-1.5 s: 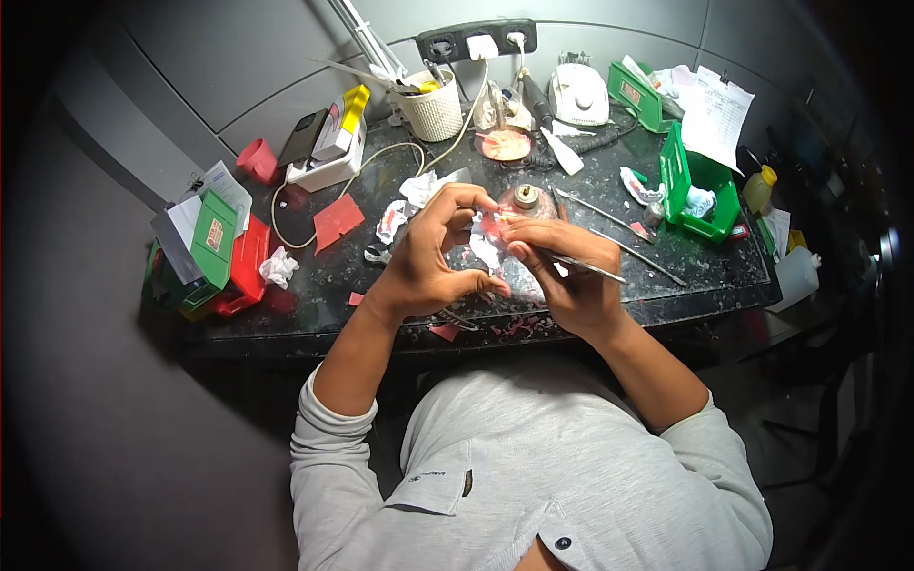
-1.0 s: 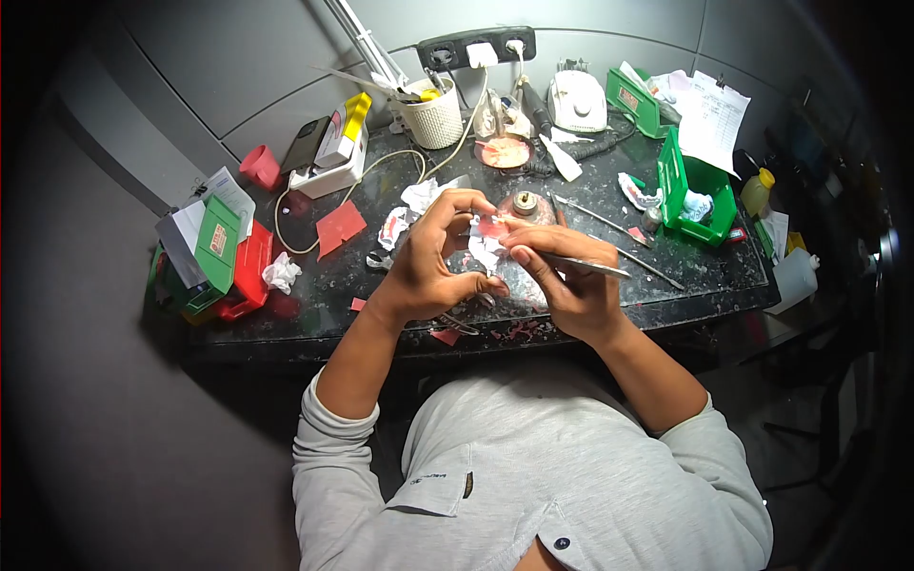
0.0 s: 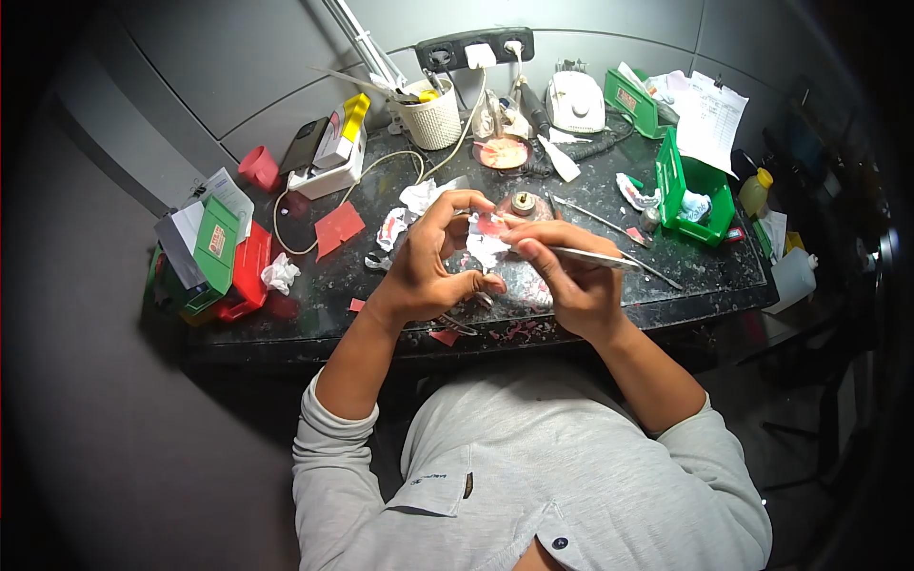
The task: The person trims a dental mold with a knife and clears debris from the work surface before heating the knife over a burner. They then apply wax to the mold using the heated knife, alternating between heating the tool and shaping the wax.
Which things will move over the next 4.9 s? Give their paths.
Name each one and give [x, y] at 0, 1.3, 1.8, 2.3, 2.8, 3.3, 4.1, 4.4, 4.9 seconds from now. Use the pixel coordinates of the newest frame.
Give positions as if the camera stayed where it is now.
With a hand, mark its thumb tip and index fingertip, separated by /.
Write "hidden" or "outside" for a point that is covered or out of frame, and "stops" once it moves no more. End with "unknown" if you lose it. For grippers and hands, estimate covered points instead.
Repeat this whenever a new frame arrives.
white dental mold with pink wax: [487, 238] [455, 269] [458, 269] [458, 269] [456, 266] [458, 297] [464, 305] [460, 303] [458, 317]
flat steel carving knife: [578, 256] [533, 296] [535, 295] [546, 293] [556, 288] [554, 283] [546, 318] [552, 309] [525, 345]
left hand: [501, 284]/[492, 207] [445, 203]/[469, 238] [455, 206]/[471, 240] [444, 196]/[481, 234] [440, 201]/[487, 228] [472, 338]/[447, 252] [475, 342]/[453, 262] [450, 340]/[450, 257] [417, 307]/[471, 277]
right hand: [524, 247]/[515, 237] [492, 284]/[487, 268] [490, 284]/[485, 271] [496, 273]/[488, 260] [507, 266]/[503, 256] [519, 288]/[511, 271] [501, 314]/[485, 277] [511, 284]/[504, 275] [488, 337]/[484, 321]

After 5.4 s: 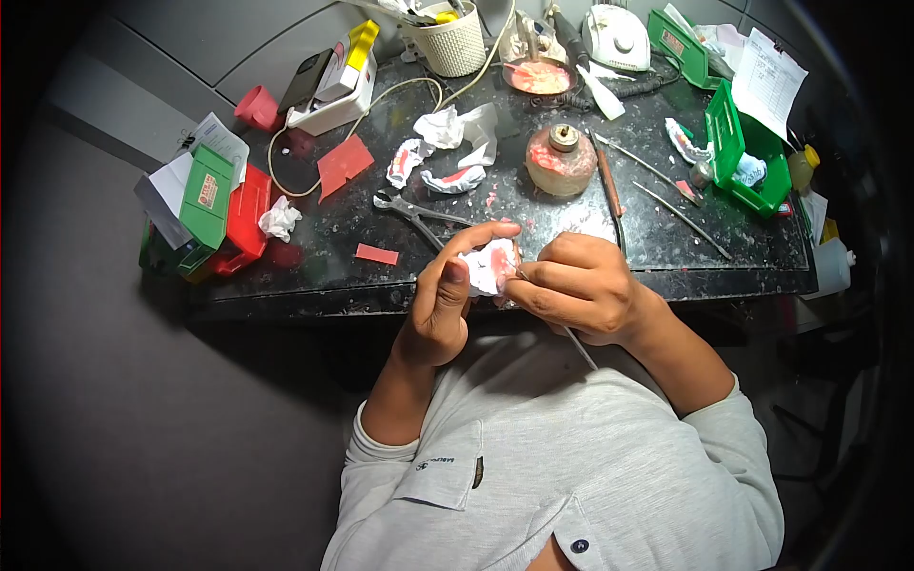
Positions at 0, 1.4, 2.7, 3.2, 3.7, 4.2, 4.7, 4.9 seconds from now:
white dental mold with pink wax: [490, 267] [478, 140] [459, 148] [461, 146] [461, 141] [498, 137] [494, 125] [488, 125]
flat steel carving knife: [571, 335] [674, 185] stops
wooden-handled wax knife: [607, 180] hidden [637, 85] [638, 84] [638, 81] [655, 68] stops
left hand: [448, 254]/[508, 227] [451, 86]/[490, 112] [462, 120]/[470, 121] [464, 118]/[475, 124] [426, 88]/[481, 124] [489, 157]/[502, 79] [499, 145]/[492, 78] [492, 133]/[489, 84]
right hand: [523, 303]/[513, 282] [597, 186]/[620, 171] [649, 74]/[645, 70] [656, 73]/[649, 67] [659, 70]/[649, 68] [690, 62]/[675, 52] [677, 58]/[666, 45] [662, 63]/[657, 52]

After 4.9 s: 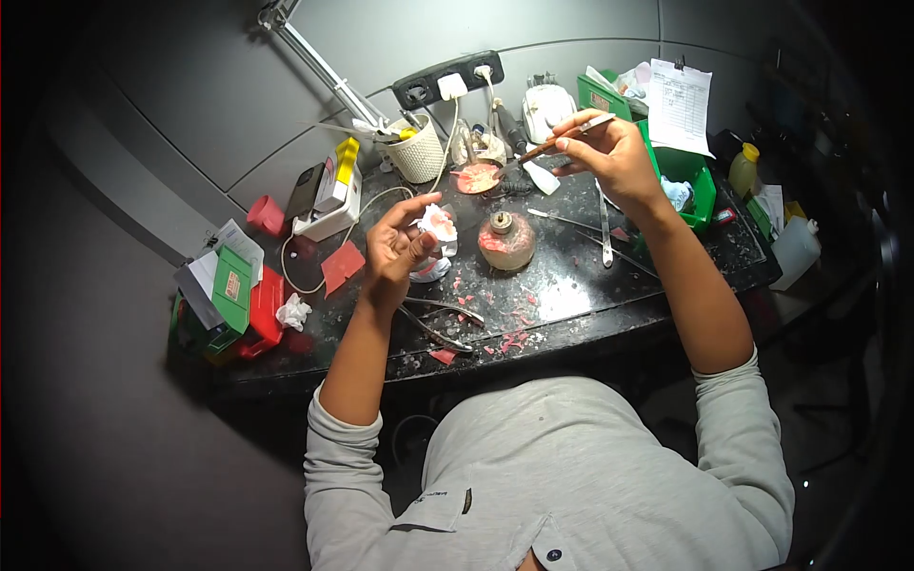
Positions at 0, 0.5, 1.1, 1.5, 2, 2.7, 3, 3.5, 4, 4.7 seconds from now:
white dental mold with pink wax: [437, 226] [445, 231] [443, 231] [442, 230] [441, 231] [441, 231] [441, 232] [451, 248] [452, 253] [448, 246]
wooden-handled wax knife: [550, 144] [546, 148] [542, 149] [545, 147] [540, 149] [548, 165] [551, 163] [530, 174] [513, 207] [514, 216]
left hand: [437, 232]/[436, 193] [448, 240]/[447, 199] [443, 237]/[448, 202] [438, 237]/[447, 200] [438, 234]/[442, 200] [425, 233]/[446, 201] [426, 233]/[447, 202] [432, 247]/[466, 216] [431, 249]/[472, 223] [419, 240]/[460, 221]
right hand: [558, 138]/[555, 129] [554, 138]/[551, 133] [550, 132]/[545, 137] [552, 129]/[546, 134] [549, 134]/[543, 136] [556, 141]/[550, 150] [556, 139]/[551, 150] [545, 151]/[534, 155] [520, 195]/[513, 191] [524, 207]/[518, 196]

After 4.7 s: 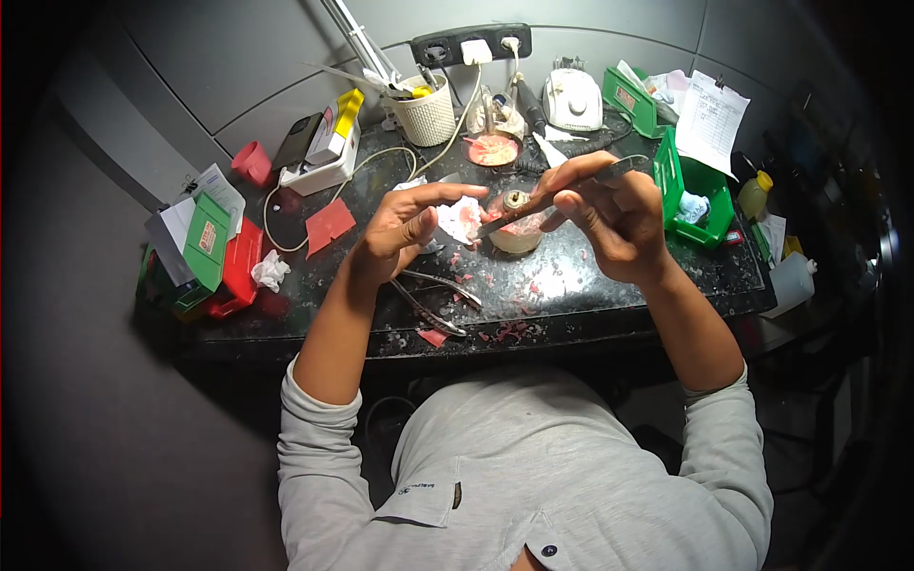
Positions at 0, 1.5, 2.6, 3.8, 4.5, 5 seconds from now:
wooden-handled wax knife: [547, 200] [545, 194] [574, 140] [588, 150] [586, 148] [554, 174]
left hand: [432, 209]/[473, 194] [460, 231]/[484, 199] [451, 226]/[478, 197] stops
right hand: [561, 193]/[555, 179] [540, 200]/[540, 194] [577, 136]/[575, 134] [590, 132]/[587, 136] [593, 133]/[589, 134] [570, 167]/[566, 157]

